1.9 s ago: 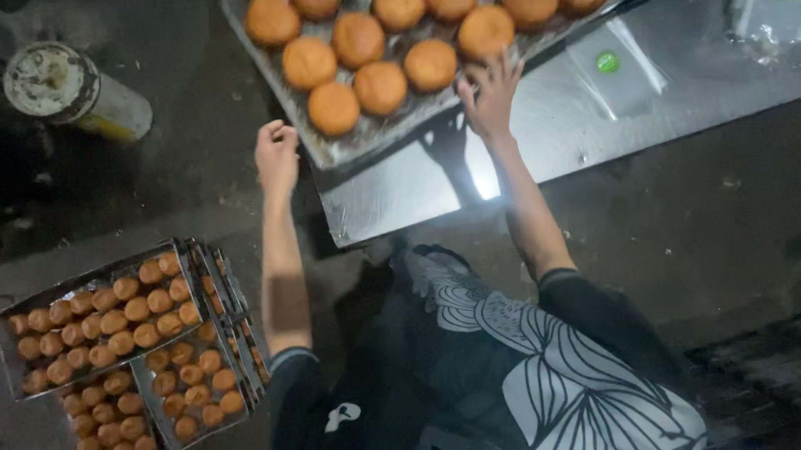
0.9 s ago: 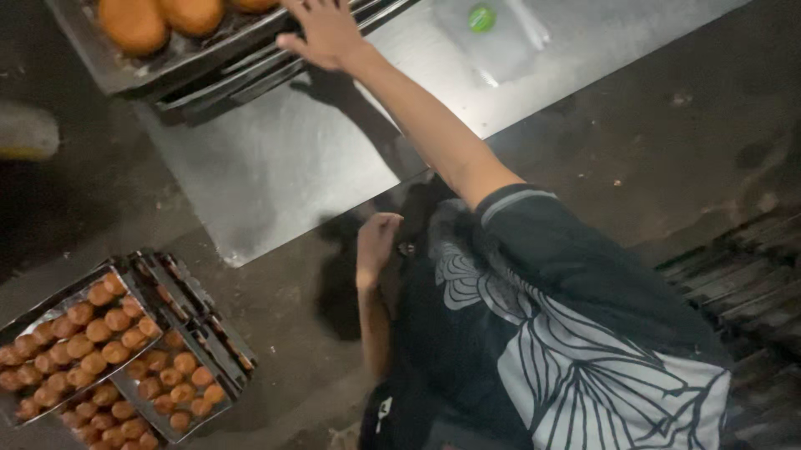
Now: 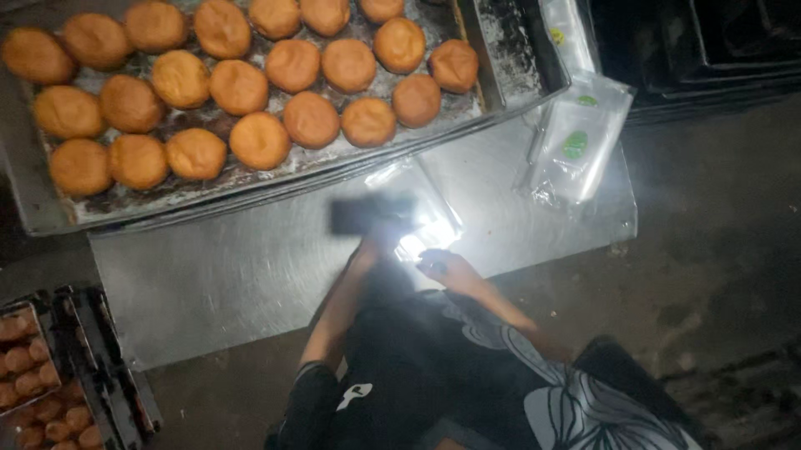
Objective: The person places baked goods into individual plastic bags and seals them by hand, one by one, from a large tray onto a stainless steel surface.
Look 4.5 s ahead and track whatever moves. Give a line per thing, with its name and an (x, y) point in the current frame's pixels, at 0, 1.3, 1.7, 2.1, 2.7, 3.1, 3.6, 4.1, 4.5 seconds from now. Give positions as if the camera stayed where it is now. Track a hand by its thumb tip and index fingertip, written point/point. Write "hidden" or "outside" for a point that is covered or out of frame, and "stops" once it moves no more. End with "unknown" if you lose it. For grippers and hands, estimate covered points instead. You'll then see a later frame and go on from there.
round golden bun: (453, 65) (406, 83) (313, 208) (299, 212) hidden hidden hidden hidden hidden
round golden bun: (80, 166) (80, 166) (80, 166) (80, 166) (80, 166) (80, 166) (80, 166) (105, 141) (172, 196)
round golden bun: (138, 161) (138, 161) (138, 161) (138, 161) (138, 161) (138, 161) (138, 161) (181, 126) (224, 165)
clear bag with green label: (413, 212) (104, 263) (131, 220) (137, 191) hidden hidden hidden hidden hidden
clear bag with green label: hidden hidden hidden hidden (409, 196) (423, 168) (375, 194) (125, 318) (101, 349)
left hand: (412, 230)/(412, 223) (220, 242)/(218, 221) (271, 207)/(244, 196) (274, 213)/(270, 179) (419, 219)/(416, 212) (428, 200)/(426, 197) (411, 194)/(414, 190) (150, 312)/(147, 299) (118, 309)/(116, 289)
right hand: (421, 268)/(419, 258) (399, 97)/(410, 61) (321, 225)/(318, 203) (289, 220)/(276, 197) (369, 147)/(372, 136) (446, 231)/(439, 219) (427, 205)/(418, 192) (132, 188)/(101, 164) (180, 198)/(155, 188)

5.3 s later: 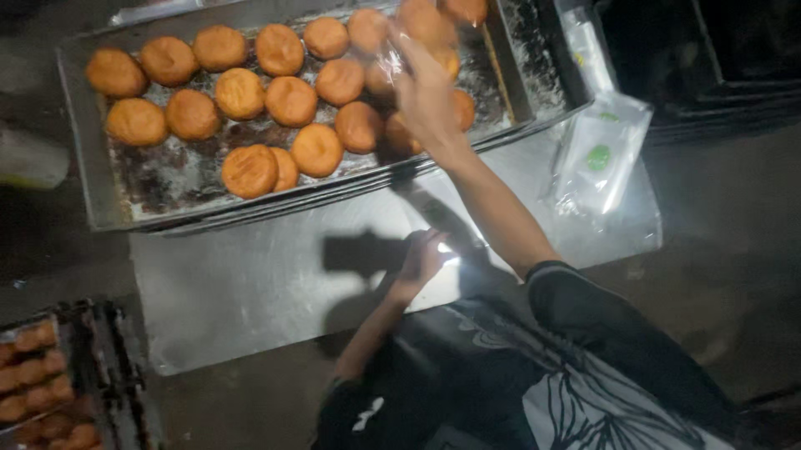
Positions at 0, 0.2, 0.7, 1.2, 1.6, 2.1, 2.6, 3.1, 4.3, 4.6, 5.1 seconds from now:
round golden bun: (249, 171) (249, 171) (249, 171) (249, 171) (249, 171) (249, 171) (249, 171) (249, 171) (335, 238) (338, 235) hidden
round golden bun: (358, 127) (358, 127) (358, 127) (358, 127) (316, 210) (326, 209) hidden hidden hidden hidden hidden
clear bag with green label: hidden (442, 212) (454, 196) (295, 253) (222, 276) (314, 205) hidden hidden hidden hidden hidden
clear bag with green label: hidden hidden hidden hidden hidden hidden (455, 194) (473, 209) (245, 273) (304, 240) hidden
left hand: (446, 247)/(443, 231) (447, 226)/(445, 215) (495, 220)/(492, 217) (308, 244)/(303, 231) (246, 279)/(227, 263) (358, 232)/(362, 213) (456, 237)/(454, 226) (482, 223)/(481, 221) (251, 281)/(233, 256) (330, 247)/(308, 220) (426, 234)/(426, 226)
right hand: (390, 78)/(398, 55) (433, 211)/(431, 183) (496, 230)/(493, 223) (369, 192)/(354, 175) (313, 211)/(308, 199) (361, 231)/(368, 190) (458, 224)/(447, 206) (483, 239)/(484, 239) (326, 222)/(324, 188) (347, 237)/(365, 189) (408, 214)/(400, 187)

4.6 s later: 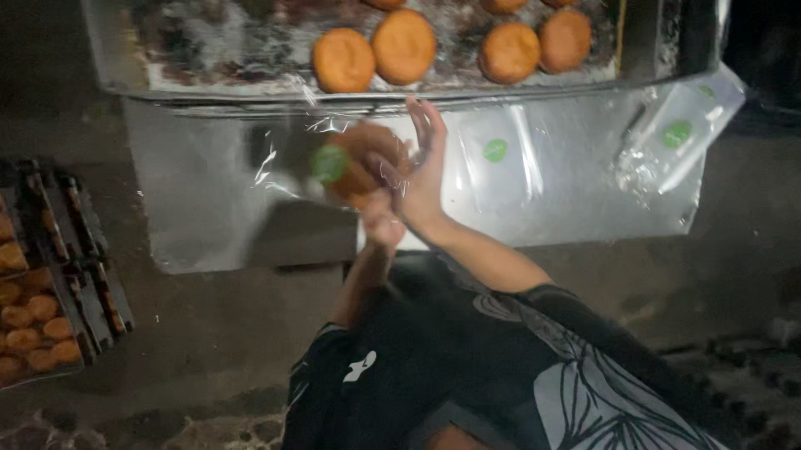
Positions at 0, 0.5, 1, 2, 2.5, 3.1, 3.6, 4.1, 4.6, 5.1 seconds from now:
round golden bun: (403, 46) (403, 46) (403, 46) (292, 158) (329, 160) hidden hidden hidden hidden hidden
round golden bun: outside outside outside outside outside outside outside outside outside (182, 32)
round golden bun: outside outside outside outside outside outside outside outside outside (188, 4)
clear bag with green label: hidden (452, 153) (504, 189) (214, 172) (304, 133) hidden hidden hidden hidden hidden
clear bag with green label: hidden hidden hidden hidden hidden (441, 171) (470, 177) (449, 170) (150, 186) (57, 237)
left hand: (360, 182)/(338, 139) (445, 181)/(447, 172) (532, 196)/(527, 190) (263, 190)/(216, 155) (338, 183)/(317, 146) (453, 196)/(453, 187) (498, 200)/(492, 197) (473, 172)/(474, 164) (186, 191)/(182, 181) (83, 240)/(72, 205)
right hand: (378, 173)/(414, 117) (450, 160)/(452, 125) (523, 201)/(522, 189) (336, 164)/(356, 128) (354, 180)/(354, 151) (458, 148)/(455, 134) (499, 201)/(494, 196) (483, 165)/(465, 166) outside (203, 2)/outside

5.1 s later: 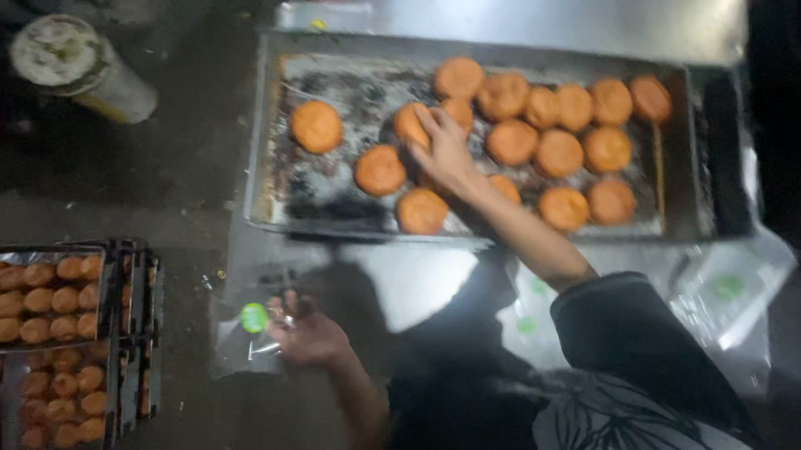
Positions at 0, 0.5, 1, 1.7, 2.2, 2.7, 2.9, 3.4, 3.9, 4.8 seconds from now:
round golden bun: (414, 125) (430, 154) stops
round golden bun: (501, 193) (501, 193) (501, 193) (501, 193) (501, 193) (501, 193) (501, 193) (514, 200) (460, 266) hidden
round golden bun: (387, 158) (458, 249) hidden hidden hidden hidden hidden hidden hidden hidden
round golden bun: (456, 115) (439, 113) stops
clear bag with green label: (257, 328) (427, 239) hidden hidden hidden hidden hidden hidden hidden hidden
clear bag with green label: hidden hidden hidden (557, 286) (540, 288) (538, 303) (552, 277) (372, 293) (452, 264) hidden
left hand: (274, 331)/(271, 299) (458, 261)/(464, 243) (535, 302)/(535, 296) (530, 303)/(531, 301) (530, 307)/(535, 305) (559, 324)/(556, 317) (575, 329)/(572, 310) (383, 303)/(370, 279) (467, 282)/(465, 267) (545, 316)/(547, 307)
right hand: (410, 146)/(419, 112) (478, 281)/(486, 267) (531, 226)/(551, 189) (572, 343)/(564, 326) (548, 347)/(548, 339) (537, 336)/(541, 332) (578, 301)/(559, 298) (507, 216)/(523, 193) (498, 278)/(514, 244) (558, 347)/(555, 339)

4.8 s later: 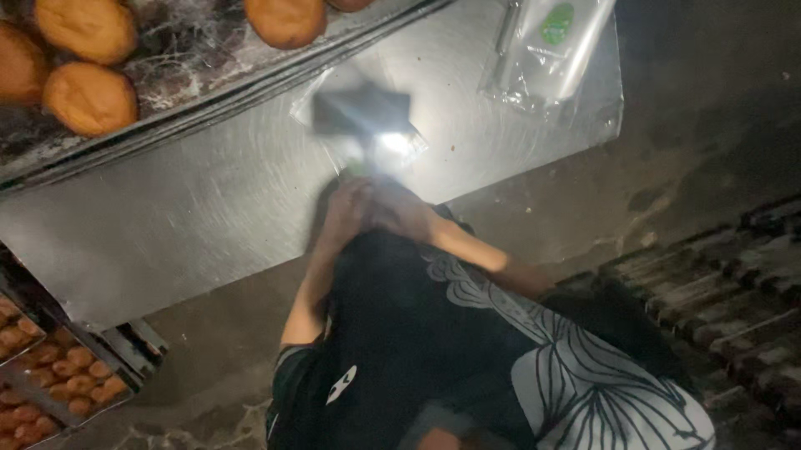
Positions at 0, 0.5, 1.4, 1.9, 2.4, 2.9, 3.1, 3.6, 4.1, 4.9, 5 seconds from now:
round golden bun: (285, 18) (285, 18) (285, 18) (285, 18) (285, 18) (285, 18) (285, 18) (274, 55) (231, 163) hidden hidden
round golden bun: (350, 4) (350, 4) (303, 118) (290, 81) hidden hidden hidden hidden hidden hidden hidden
clear bag with green label: (360, 169) (374, 148) (228, 87) (283, 79) hidden hidden hidden hidden hidden hidden hidden
clear bag with green label: hidden hidden hidden hidden (372, 139) (351, 154) (320, 121) (100, 236) (198, 164) hidden hidden
left hand: (365, 191)/(364, 181) (381, 191)/(386, 179) (273, 121)/(266, 77) (311, 119)/(326, 97) (388, 160)/(388, 149) (372, 192)/(381, 193) (336, 191)/(326, 161) (137, 227)/(114, 212) (281, 171)/(284, 154) (392, 183)/(391, 178) (393, 175)/(395, 172)
right hand: (382, 222)/(380, 213) (373, 166)/(366, 148) (313, 155)/(319, 115) (327, 126)/(327, 81) (340, 162)/(328, 153) (386, 187)/(382, 169) (348, 165)/(345, 150) (270, 92)/(263, 27) (268, 175)/(273, 118) (402, 183)/(405, 178) (404, 174)/(406, 172)

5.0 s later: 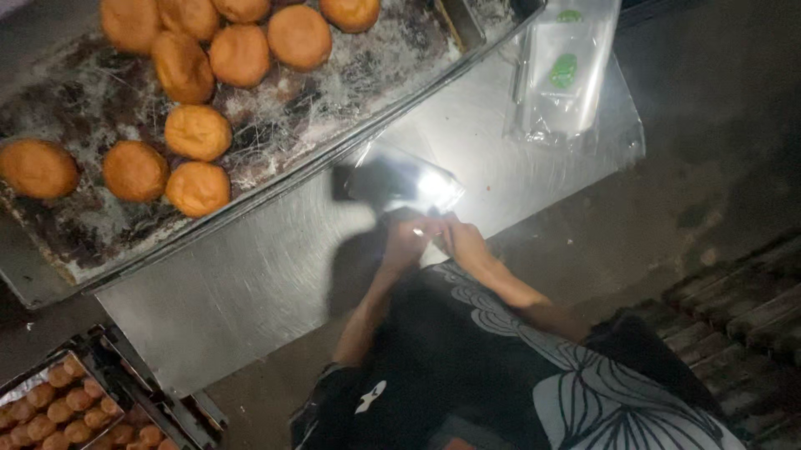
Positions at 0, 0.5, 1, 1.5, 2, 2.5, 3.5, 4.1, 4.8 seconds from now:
round golden bun: (350, 9) (350, 9) (350, 9) (350, 9) (350, 9) (350, 9) (354, 118) (276, 359) hidden
clear bag with green label: (407, 188) (314, 211) (260, 244) (298, 186) (340, 182) hidden hidden hidden hidden
clear bag with green label: hidden hidden hidden hidden hidden (418, 207) (255, 270) (270, 278) hidden
left hand: (432, 227)/(433, 224) (325, 212)/(315, 188) (273, 247)/(264, 228) (340, 206)/(329, 193) (401, 228)/(372, 206) (437, 229)/(436, 225) (264, 271)/(260, 259) (300, 292)/(293, 267) (406, 229)/(400, 218)
right hand: (441, 225)/(442, 222) (369, 158)/(352, 150) unknown

